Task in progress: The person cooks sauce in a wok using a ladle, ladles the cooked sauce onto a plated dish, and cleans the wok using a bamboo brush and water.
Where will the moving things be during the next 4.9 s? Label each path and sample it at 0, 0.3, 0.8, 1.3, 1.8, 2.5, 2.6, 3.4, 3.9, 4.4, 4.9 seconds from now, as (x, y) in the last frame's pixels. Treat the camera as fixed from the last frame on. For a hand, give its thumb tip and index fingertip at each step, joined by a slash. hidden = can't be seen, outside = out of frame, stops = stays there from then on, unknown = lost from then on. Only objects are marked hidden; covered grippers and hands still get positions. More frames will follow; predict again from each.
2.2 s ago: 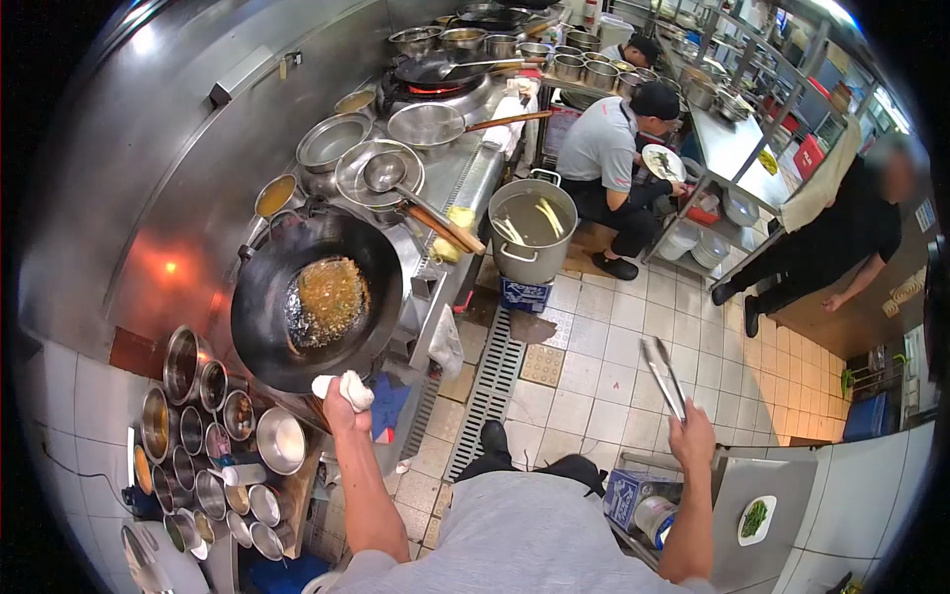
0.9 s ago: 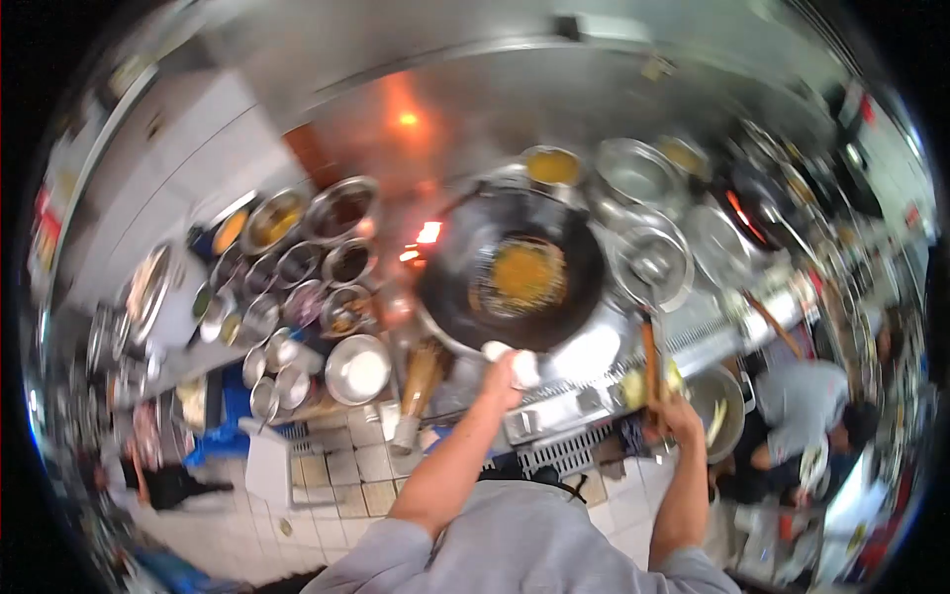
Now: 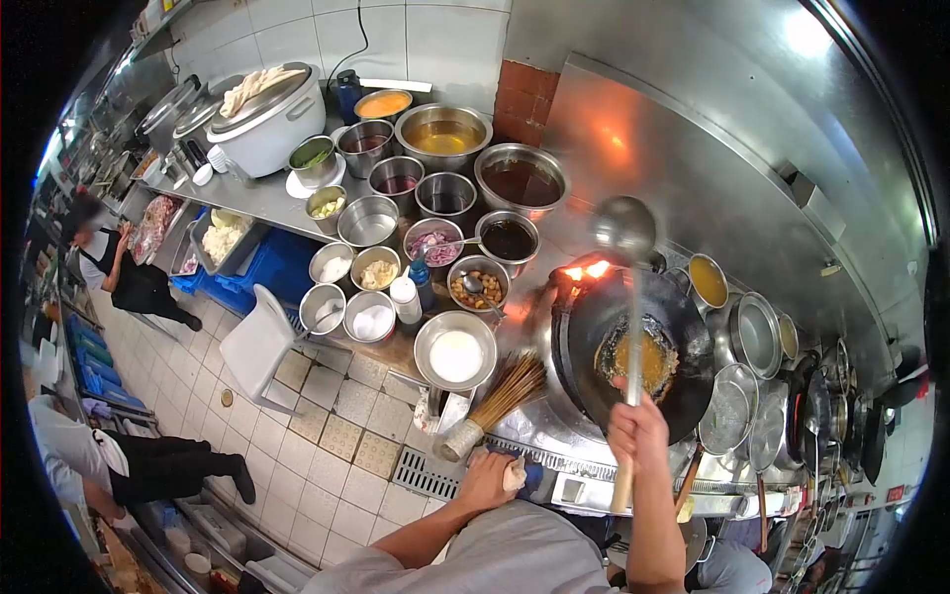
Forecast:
steel ladle with wooden handle: (634, 334) (543, 303) (539, 303) (610, 350) (656, 416) (686, 436) (724, 425) (768, 343) (514, 397) (514, 407) (506, 398)
left hand: (519, 489)/(513, 460) (519, 485)/(513, 460) (516, 487)/(513, 461) (523, 485)/(514, 461) (524, 485)/(515, 461) (519, 492)/(510, 461) (526, 492)/(517, 462) (527, 497)/(495, 463) (444, 380)/(440, 384) stops
right hand: (623, 408)/(619, 381) (539, 360)/(537, 344) (536, 359)/(535, 344) (614, 413)/(608, 389) (659, 455)/(662, 440) (686, 479)/(697, 461) (723, 457)/(738, 440) (763, 396)/(779, 378) (544, 488)/(548, 458) (518, 498)/(524, 464) (510, 492)/(521, 461)

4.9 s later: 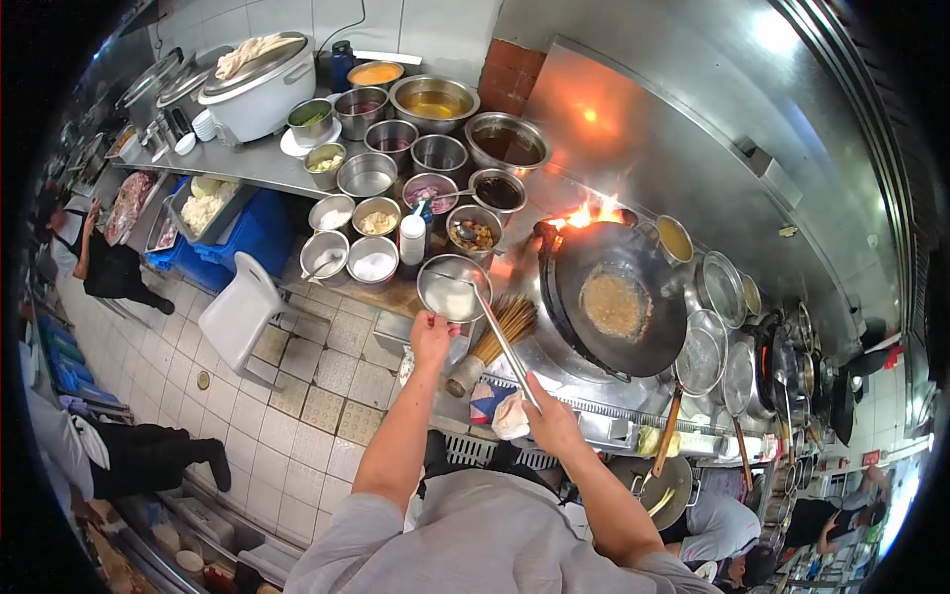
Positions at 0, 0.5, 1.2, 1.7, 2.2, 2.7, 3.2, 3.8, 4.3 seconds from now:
steel ladle with wooden handle: (500, 339) (516, 350) (515, 353) (617, 349) (657, 349) (647, 347) (652, 360) (685, 377) (680, 376)
dark sauce squeeze bottle with blue cap: (426, 221) (426, 221) (426, 221) (426, 221) (423, 217) (395, 172) (374, 199) (598, 330) (619, 311)
left hand: (442, 312)/(441, 317) (434, 319)/(435, 323) (434, 317)/(434, 323) (381, 228)/(378, 208) (418, 230)/(430, 214) (385, 156)/(384, 152) (354, 147)/(362, 151) (638, 334)/(610, 305) (633, 339)/(612, 300)
right hand: (527, 408)/(532, 379) (536, 404)/(540, 377) (547, 400)/(534, 390) (647, 413)/(633, 397) (646, 379)/(652, 371) (642, 373)/(644, 366) (655, 400)/(651, 387) (677, 416)/(682, 401) (676, 418)/(680, 402)

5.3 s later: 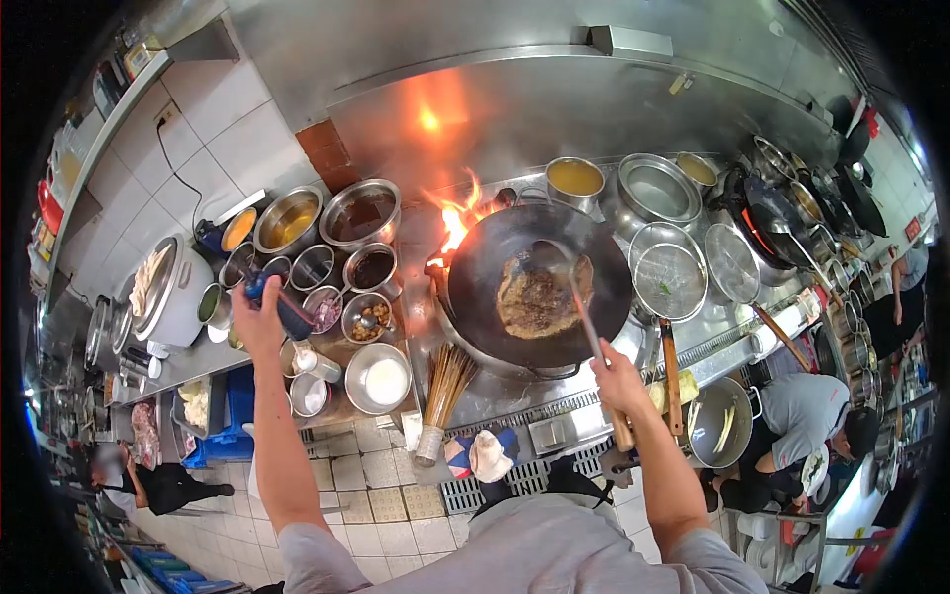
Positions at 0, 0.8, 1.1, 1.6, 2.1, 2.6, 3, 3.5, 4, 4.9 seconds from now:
steel ladle with wooden handle: (588, 327) (587, 335) (599, 358) (601, 341) (606, 355) (603, 324) (670, 348) (729, 472) (741, 469) (636, 341)
dark sauce squeeze bottle with blue cap: (282, 306) (304, 341) (319, 350) (330, 349) stops
left hand: (273, 278)/(257, 281) (298, 327)/(289, 329) (316, 346)/(304, 336) (304, 342)/(304, 336) (501, 525)/(509, 527) (615, 456)/(622, 435) (623, 453)/(621, 429) (522, 504)/(513, 496) (472, 497)/(457, 492) (504, 460)/(474, 446)
right hand: (594, 363)/(601, 344) (592, 377)/(602, 352) (614, 407)/(621, 382) (600, 389)/(612, 364) (618, 414)/(628, 384) (619, 373)/(622, 346) (688, 436)/(695, 405) (714, 498)/(723, 487) (736, 487)/(736, 488) (638, 386)/(638, 380)

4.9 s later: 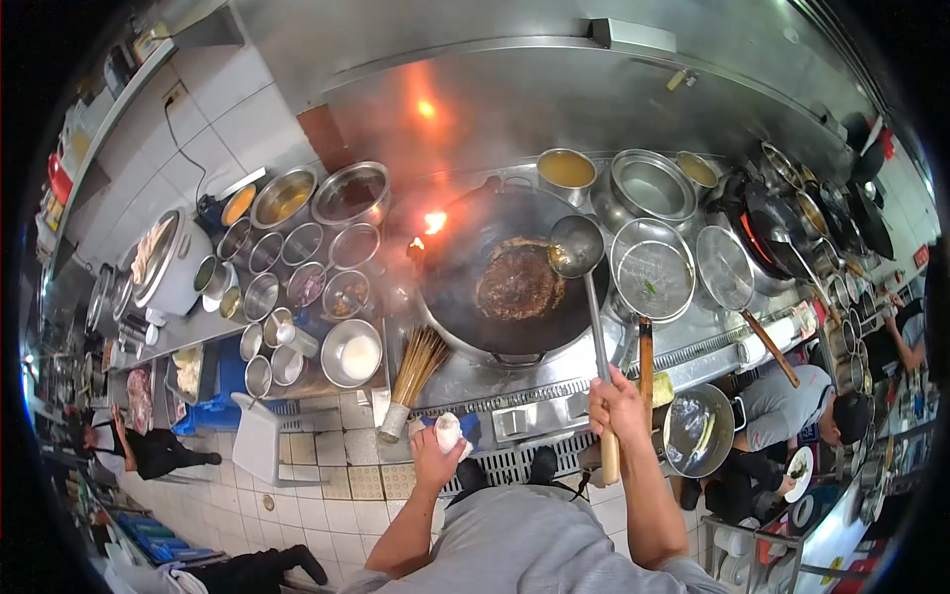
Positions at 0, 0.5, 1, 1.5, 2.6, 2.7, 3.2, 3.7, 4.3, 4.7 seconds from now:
steel ladle with wooden handle: (597, 334) (659, 377) (558, 319) (562, 342) (571, 348) (596, 337) (591, 302) (595, 322) (586, 287) (310, 218)
left hand: (463, 444)/(436, 427) (463, 443)/(436, 428) (462, 442)/(435, 428) (463, 442)/(435, 427) (463, 439)/(436, 424) (463, 442)/(436, 428) (466, 443)/(437, 425) (465, 444)/(435, 424) (463, 454)/(435, 422) (437, 466)/(427, 424)
right hand: (594, 381)/(597, 375) (647, 436)/(654, 409) (561, 355)/(568, 334) (580, 375)/(581, 354) (592, 391)/(589, 374) (606, 374)/(609, 347) (593, 338)/(600, 315) (597, 367)/(605, 344) (601, 358)/(613, 320) (323, 250)/(328, 226)

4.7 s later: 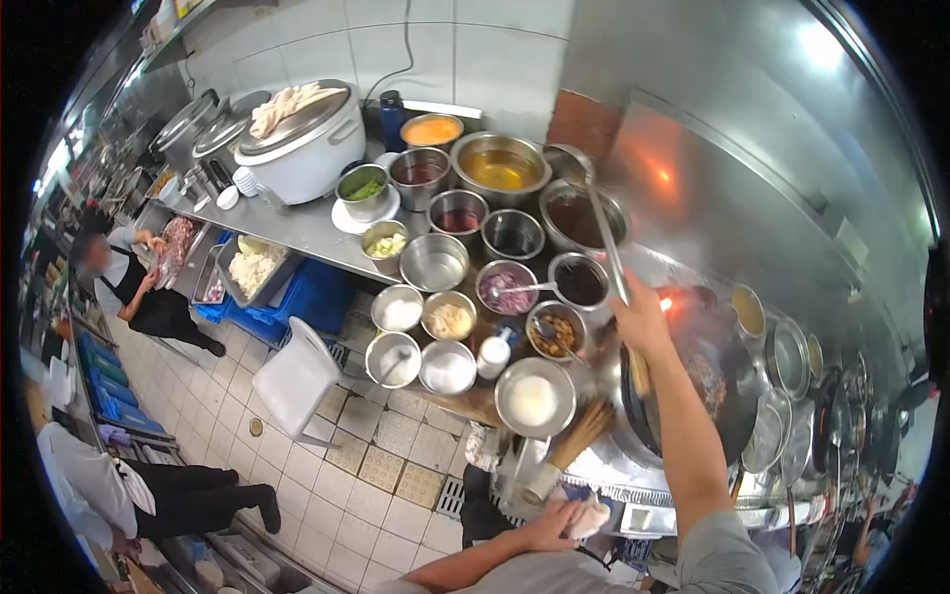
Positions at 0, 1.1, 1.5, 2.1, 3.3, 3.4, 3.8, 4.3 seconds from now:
black wok: (705, 371) (705, 371) (705, 371) (705, 371) (705, 461) (711, 480) (692, 581) outside
steel ladle with wooden handle: (610, 249) (743, 463) (726, 473) (739, 469) (744, 528) (742, 545) outside hidden
white cloth: (588, 517) (592, 517) (595, 513) (619, 508) (641, 518) (644, 532) outside outside
left hand: (578, 543)/(578, 498) (586, 545)/(579, 494) (601, 533)/(589, 499) (626, 499)/(623, 491) (651, 519)/(650, 514) (653, 532)/(653, 528) outside outside
right hand: (614, 299)/(622, 271) (728, 501)/(734, 484) (723, 506)/(721, 484) (727, 501)/(738, 479) (723, 567)/(733, 551) (718, 583)/(728, 568) outside unknown

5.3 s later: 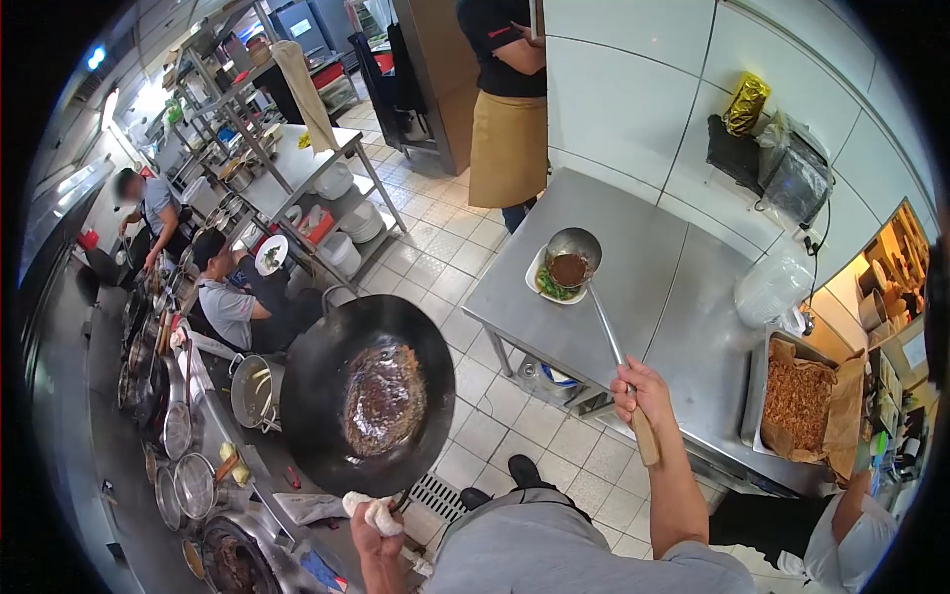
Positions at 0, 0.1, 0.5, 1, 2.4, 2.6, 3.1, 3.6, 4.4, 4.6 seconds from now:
black wok: (368, 395) (349, 407) (272, 475) (234, 551) (238, 558) (239, 559) (236, 554) (240, 567) stops
steel ladle with wooden handle: (610, 334) (608, 332) (600, 328) (606, 321) (571, 352) (551, 355) (309, 422) (199, 481) (209, 540) (207, 531)
white cloth: (374, 512) (363, 522) (317, 567) (272, 592) (260, 578) (259, 577) (267, 573) (259, 560) (225, 561) (223, 557)
left hand: (367, 500)/(371, 497) (354, 510)/(358, 509) (293, 558)/(301, 556) (249, 577)/(250, 574) (238, 575)/(237, 568) (240, 576)/(239, 569) (241, 570)/(242, 565) (252, 564)/(250, 563) (219, 556)/(217, 570) (220, 552)/(215, 564)
right hand: (621, 367)/(617, 359) (620, 366)/(616, 360) (609, 368)/(608, 353) (608, 365)/(612, 344) (576, 384)/(580, 376) (568, 390)/(554, 381) (346, 465)/(335, 455) (213, 469)/(214, 474) (218, 525)/(214, 525) (214, 513)/(211, 515)

